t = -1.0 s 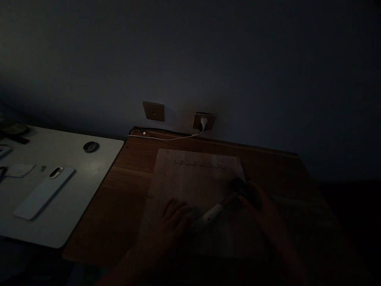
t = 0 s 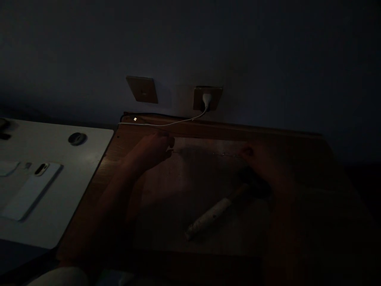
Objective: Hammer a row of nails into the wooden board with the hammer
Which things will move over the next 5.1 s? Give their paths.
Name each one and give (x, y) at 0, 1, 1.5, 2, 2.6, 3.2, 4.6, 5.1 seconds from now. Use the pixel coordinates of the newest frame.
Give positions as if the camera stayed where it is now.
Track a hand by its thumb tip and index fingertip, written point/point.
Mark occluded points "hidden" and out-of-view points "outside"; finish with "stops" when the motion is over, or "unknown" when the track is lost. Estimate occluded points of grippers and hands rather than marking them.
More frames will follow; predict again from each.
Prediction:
left hand: (167, 152)/(170, 149) (168, 151)/(171, 150) (172, 150)/(177, 149) (175, 149)/(179, 152) (178, 149)/(180, 155) (177, 150)/(180, 154) (185, 150)/(188, 152) (185, 151)/(188, 153)
right hand: (237, 152)/(238, 156) (235, 155)/(234, 159) (231, 154)/(228, 156) (229, 149)/(227, 150) (227, 153)/(219, 149) (225, 154)/(221, 156) (215, 153)/(211, 156) (210, 152)/(203, 152)

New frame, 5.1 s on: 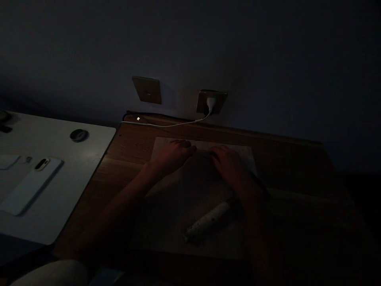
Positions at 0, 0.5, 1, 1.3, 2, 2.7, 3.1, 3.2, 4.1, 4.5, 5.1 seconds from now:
left hand: (188, 153)/(190, 154) (189, 153)/(190, 153) (188, 153)/(192, 156) (192, 152)/(194, 153) (195, 156)/(200, 159) (197, 155)/(201, 158) (197, 158)/(201, 160) (197, 159)/(203, 159) (200, 169)/(206, 172) (196, 171)/(206, 171) (197, 172)/(203, 172)
right hand: (212, 155)/(205, 154) (211, 156)/(203, 155) (212, 157)/(201, 154) (213, 157)/(202, 155) (220, 160)/(212, 158) (217, 163)/(211, 161) (213, 165)/(207, 161) (213, 167)/(207, 163) (214, 170)/(203, 166) (220, 170)/(209, 159) (214, 166)/(203, 161)

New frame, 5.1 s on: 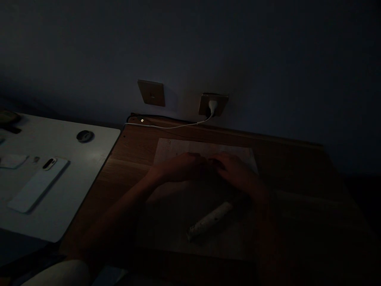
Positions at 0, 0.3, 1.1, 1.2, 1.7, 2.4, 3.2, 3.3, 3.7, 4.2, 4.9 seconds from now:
black-headed mallet hammer with white grip: (231, 205) (231, 205) (231, 205) (231, 205) (231, 205) (231, 205) (230, 223) (232, 225) (250, 230) (244, 216) (218, 207)
square wooden board: (203, 195) (203, 195) (203, 195) (204, 195) (143, 192) (173, 202) (204, 210) stops
left hand: (200, 172)/(206, 172) (192, 178)/(197, 179) (151, 198)/(152, 188) (150, 196)/(151, 189) (80, 179)/(84, 178) (112, 194)/(119, 189) (194, 207)/(199, 206) (196, 208)/(197, 206) (186, 189)/(191, 189) (173, 164)/(178, 161) (174, 162)/(179, 160)
right hand: (216, 167)/(205, 162) (224, 163)/(217, 154) (271, 215)/(271, 211) (273, 217)/(271, 213) (202, 214)/(206, 205) (240, 212)/(242, 210) (224, 221)/(223, 213) (221, 219)/(220, 217) (239, 224)/(245, 221) (241, 206)/(241, 200) (207, 203)/(208, 195)

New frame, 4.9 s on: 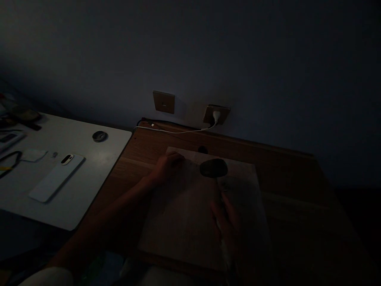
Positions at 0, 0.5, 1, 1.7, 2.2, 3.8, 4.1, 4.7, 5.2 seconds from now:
black-headed mallet hammer with white grip: (220, 203) (205, 191) (216, 202) (248, 215) (239, 210) hidden (249, 214) (239, 210) (235, 207)
left hand: (180, 163)/(184, 162) (181, 164)/(185, 155) (188, 169)/(191, 161) (196, 165)/(200, 165) (188, 163)/(192, 164) (224, 187)/(226, 186) (199, 162)/(203, 162) (194, 166)/(198, 166) (196, 166)/(200, 167)
right hand: (211, 198)/(210, 194) (195, 186)/(194, 178) (211, 194)/(213, 189) (241, 205)/(240, 214) (231, 203)/(231, 204) unknown

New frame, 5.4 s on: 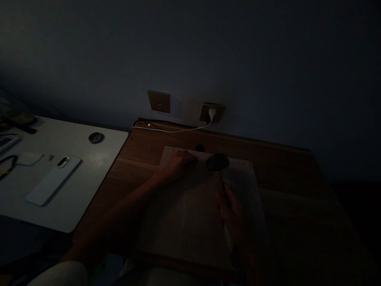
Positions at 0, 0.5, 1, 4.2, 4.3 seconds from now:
black-headed mallet hammer with white grip: (224, 199) (214, 195) (211, 196) (219, 197) (222, 198)
left hand: (192, 164)/(197, 164) (192, 165)/(196, 160) (192, 164)/(196, 158) (198, 164)/(205, 155) (198, 165)/(205, 155)
right hand: (214, 191)/(213, 187) (205, 186)/(204, 178) (203, 188)/(202, 180) (211, 188)/(212, 180) (215, 190)/(215, 182)

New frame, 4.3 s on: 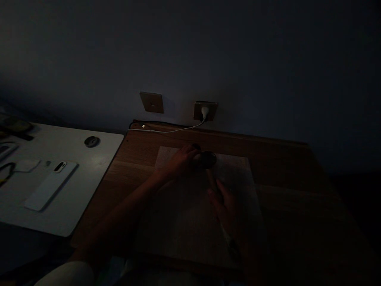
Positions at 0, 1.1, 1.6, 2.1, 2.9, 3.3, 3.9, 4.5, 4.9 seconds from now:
black-headed mallet hammer with white grip: (217, 196) (240, 207) (238, 205) (235, 205) (244, 203) (235, 182) (232, 193) (227, 196) (237, 193)
left hand: (194, 164)/(200, 153) (203, 163)/(211, 161) (203, 163)/(210, 162) (206, 164)/(208, 167) (203, 164)/(207, 162) (205, 165)/(207, 163) (201, 165)/(207, 152) (202, 166)/(206, 152) (207, 169)/(212, 157)
right hand: (210, 188)/(211, 180) (234, 200)/(233, 195) (231, 199)/(230, 194) (228, 197)/(226, 197) (238, 198)/(234, 198) (225, 178)/(227, 184) (226, 185)/(222, 183) (221, 187)/(217, 181) (230, 183)/(230, 187)

